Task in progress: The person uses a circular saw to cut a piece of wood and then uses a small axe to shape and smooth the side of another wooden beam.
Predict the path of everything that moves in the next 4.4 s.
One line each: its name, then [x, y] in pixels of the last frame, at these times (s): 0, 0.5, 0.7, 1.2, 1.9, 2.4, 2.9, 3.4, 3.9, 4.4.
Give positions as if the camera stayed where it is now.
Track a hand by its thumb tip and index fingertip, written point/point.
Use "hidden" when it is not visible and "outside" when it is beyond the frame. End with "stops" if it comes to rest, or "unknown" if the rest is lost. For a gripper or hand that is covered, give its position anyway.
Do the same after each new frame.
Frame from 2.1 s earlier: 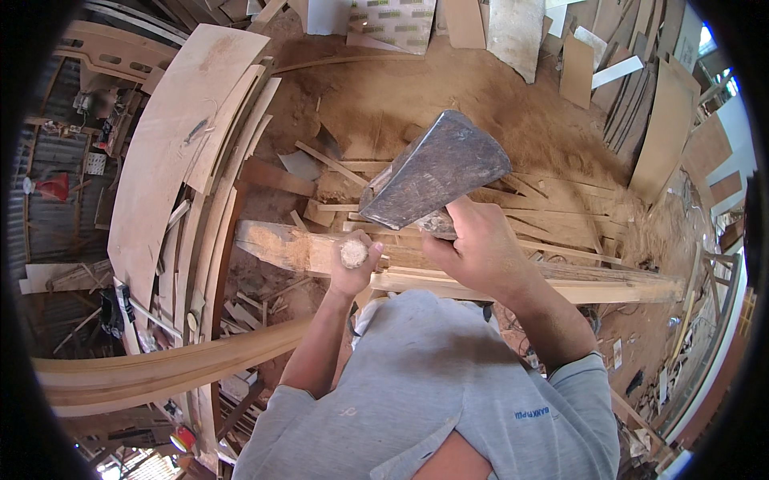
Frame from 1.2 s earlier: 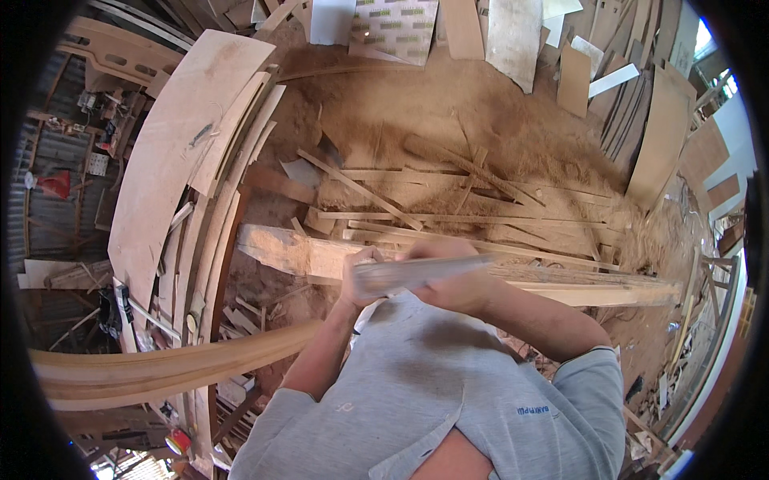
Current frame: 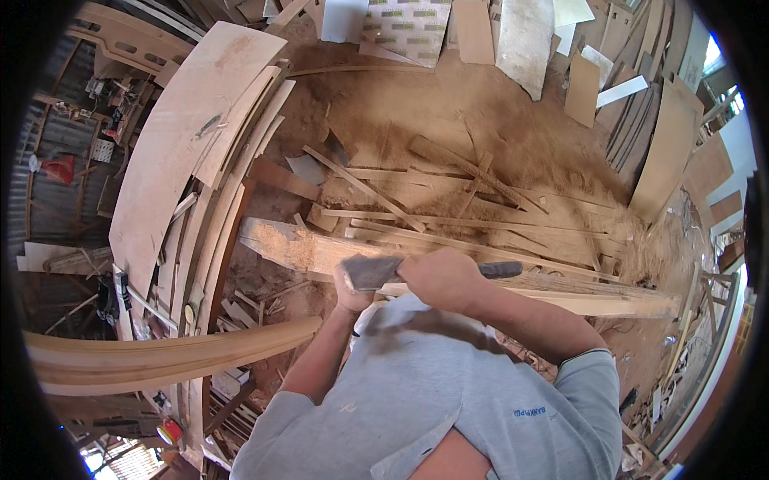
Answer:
small axe with dark handle: [396, 270] [449, 228] [450, 215] [438, 202] [567, 274] [610, 438] [608, 444] [608, 444] [598, 438] [603, 402]
wood-handled chisel: [336, 265] [311, 258] [339, 251] [358, 245] [410, 226] [477, 272] [536, 315] [580, 348] [580, 429] [556, 458]
left hand: [377, 261]/[373, 267] [333, 239]/[331, 250] [364, 240]/[359, 251] [379, 243]/[378, 242] [432, 234]/[424, 229] [473, 257]/[467, 246] [482, 281]/[478, 265] [575, 363]/[578, 351] [577, 435]/[584, 431] [552, 461]/[560, 459]
right hand: [411, 281]/[417, 275] [439, 260]/[447, 247] [436, 248]/[445, 235] [412, 244]/[424, 230] [543, 279]/[548, 270] [615, 468]/[623, 443] [622, 452]/[618, 443] [612, 460]/[612, 440] [607, 429]/[594, 425] [599, 396]/[597, 390]

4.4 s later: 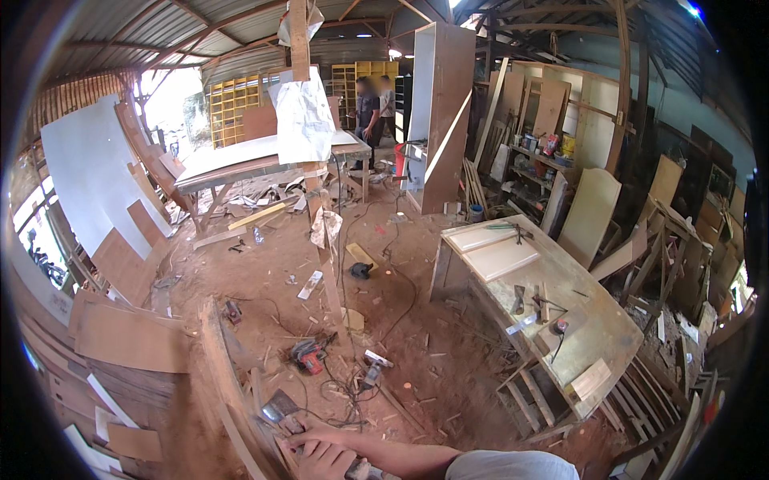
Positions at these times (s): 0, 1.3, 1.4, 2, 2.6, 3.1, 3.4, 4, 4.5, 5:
small axe with dark handle: [288, 418] [287, 383] [278, 388] [281, 400] [273, 388] [276, 383] [286, 381] [248, 376] [230, 363] [227, 361]
wood-handled chisel: [354, 468] [317, 426] [309, 429] [315, 441] [307, 424] [306, 408] [319, 401] [280, 395] [257, 376] [251, 376]
pale notched wooden beam: [243, 446] [249, 456] [249, 458] [258, 466] [265, 460] outside hidden outside outside outside
left hand: [362, 461]/[352, 461] outside outside outside outside outside outside outside outside outside
right hand: [285, 439]/[286, 436] [281, 408]/[282, 403] [274, 411]/[275, 407] [277, 423]/[278, 416] [271, 410]/[273, 407] [275, 399]/[275, 397] [288, 397]/[288, 394] [251, 391]/[251, 388] [234, 376]/[236, 374] [231, 373]/[231, 370]

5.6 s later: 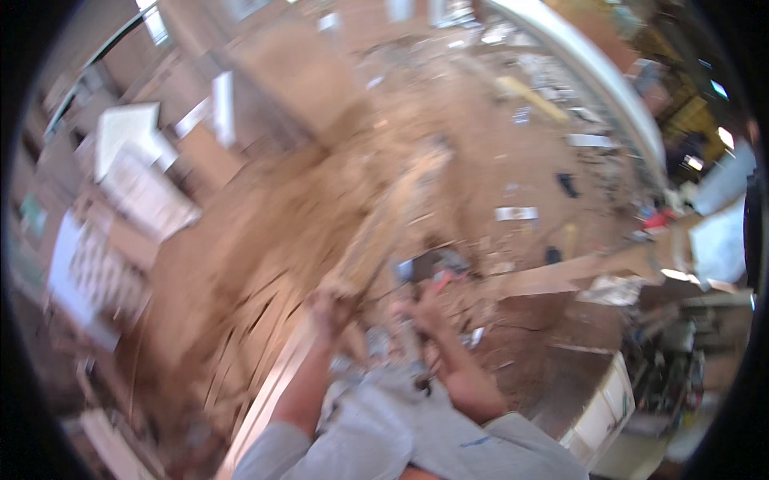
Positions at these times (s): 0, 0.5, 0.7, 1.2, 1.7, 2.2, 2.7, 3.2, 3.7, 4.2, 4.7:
small axe with dark handle: [415, 282] [412, 293] [403, 296] [401, 291] [375, 277] [376, 273] [327, 318] [302, 333] [280, 347] [278, 322] [252, 325]
wood-handled chisel: [410, 340] [405, 349] [399, 352] [402, 341] [371, 319] [380, 314] [350, 355] [333, 357] [277, 369] [210, 391] [217, 390]
pale notched wooden beam: [286, 366] [304, 344] [296, 351] [282, 375] [284, 380] [281, 403] [267, 424] [236, 449] stops
left hand: [346, 297]/[336, 294] [330, 299]/[310, 282] [344, 314]/[337, 302] [305, 404]/[270, 385] [284, 421]/[255, 408] [288, 439]/[266, 417] [255, 459]/[245, 445] [265, 433]/[241, 414] [277, 376]/[268, 364] [222, 386]/[220, 388] [230, 383]/[229, 386]
right hand: [396, 305]/[408, 289] [392, 314]/[397, 310] [385, 318]/[395, 306] [387, 306]/[389, 303] [361, 287]/[364, 284] [364, 284]/[368, 285] [324, 334]/[323, 329] [298, 345]/[299, 337] [277, 357]/[274, 348] [265, 331]/[276, 324] [249, 345]/[256, 333]

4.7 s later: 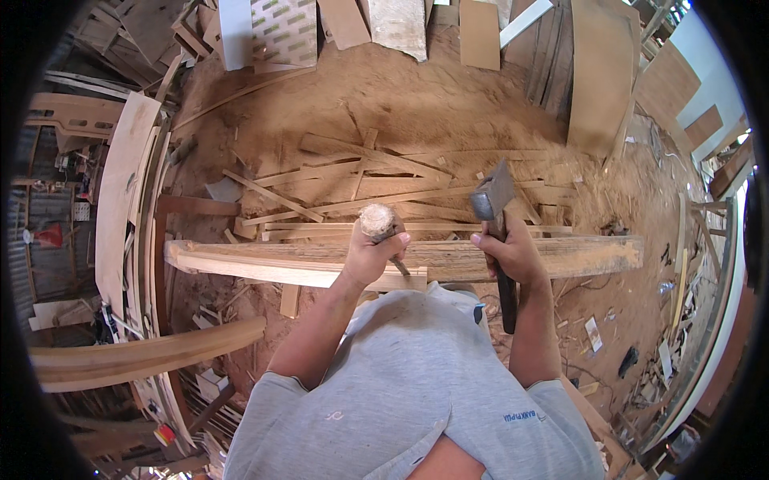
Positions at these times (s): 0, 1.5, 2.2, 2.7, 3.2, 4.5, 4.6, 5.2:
small axe with dark handle: [497, 228] [423, 251] [554, 198] [543, 186] [542, 183] [495, 194] [505, 195] [517, 196]
wood-handled chisel: [381, 228] [407, 268] [331, 262] [383, 225] [391, 220] [370, 249] [368, 257] [395, 241]
left hand: [406, 238]/[399, 238] [429, 262]/[421, 265] [375, 258]/[370, 261] [408, 229]/[401, 234] [415, 224]/[408, 228] [404, 249]/[400, 257] [400, 252]/[395, 260] [419, 246]/[411, 254]
right hand: [475, 237]/[487, 235] [475, 253]/[480, 250] [517, 229]/[523, 214] [505, 221]/[517, 214] [504, 217]/[517, 211] [479, 245]/[484, 209] [486, 241]/[492, 205] [492, 243]/[500, 208]

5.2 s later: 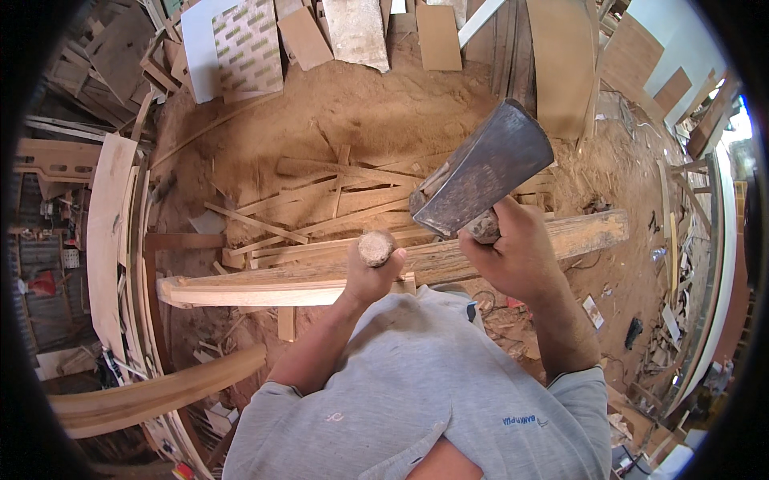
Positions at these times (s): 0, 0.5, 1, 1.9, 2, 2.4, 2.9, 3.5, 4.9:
small axe with dark handle: [483, 187] [479, 217] [593, 209] [510, 233] [538, 285] [449, 237] [421, 244] [429, 265] [435, 274]
wood-handled chisel: [376, 248] [394, 268] [405, 261] [402, 266] [402, 267] [367, 260] [412, 277] [381, 246] [393, 269]
left hand: [400, 251]/[394, 259] [415, 265]/[410, 266] [421, 263]/[415, 270] [419, 271]/[412, 274] [424, 269]/[417, 271] [390, 249]/[387, 263] [429, 276]/[418, 282] [396, 257]/[384, 247] [397, 283]/[397, 274]
right hand: [466, 236]/[468, 201] [450, 259]/[463, 230] [477, 247]/[490, 234] [463, 277]/[471, 262] [467, 284]/[474, 270] [423, 271]/[447, 249] [403, 291]/[415, 270] [409, 287]/[422, 276] [413, 293]/[418, 280]

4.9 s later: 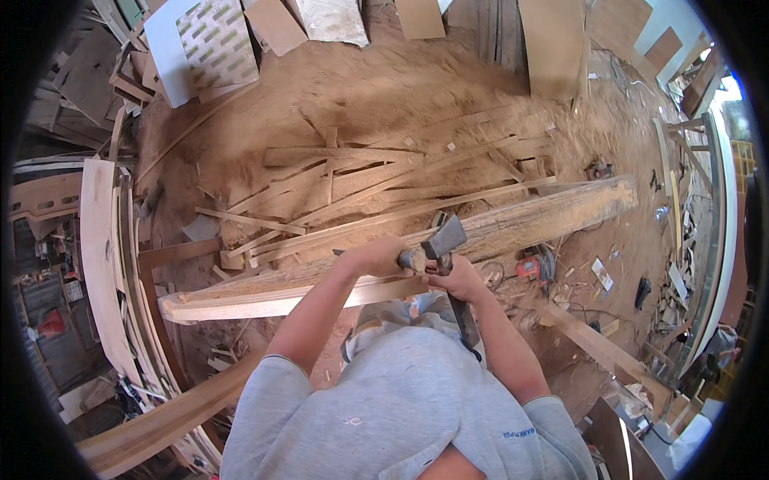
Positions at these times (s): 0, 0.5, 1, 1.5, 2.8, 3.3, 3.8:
small axe with dark handle: [446, 258] [446, 258] [445, 259] [444, 259] [448, 260] [447, 258] [469, 221]
wood-handled chisel: [400, 258] [404, 257] [398, 258] [403, 260] [336, 237] [373, 259] [401, 284]
left hand: [407, 273]/[405, 263] [407, 272]/[406, 263] [402, 275]/[397, 267] [397, 273]/[399, 264] [375, 234]/[364, 242] [411, 254]/[396, 266] [432, 274]/[414, 287]
right hand: [425, 281]/[428, 265] [423, 280]/[427, 263] [424, 281]/[426, 264] [424, 283]/[427, 264] [428, 283]/[430, 264] [427, 282]/[429, 263] [441, 243]/[451, 231]

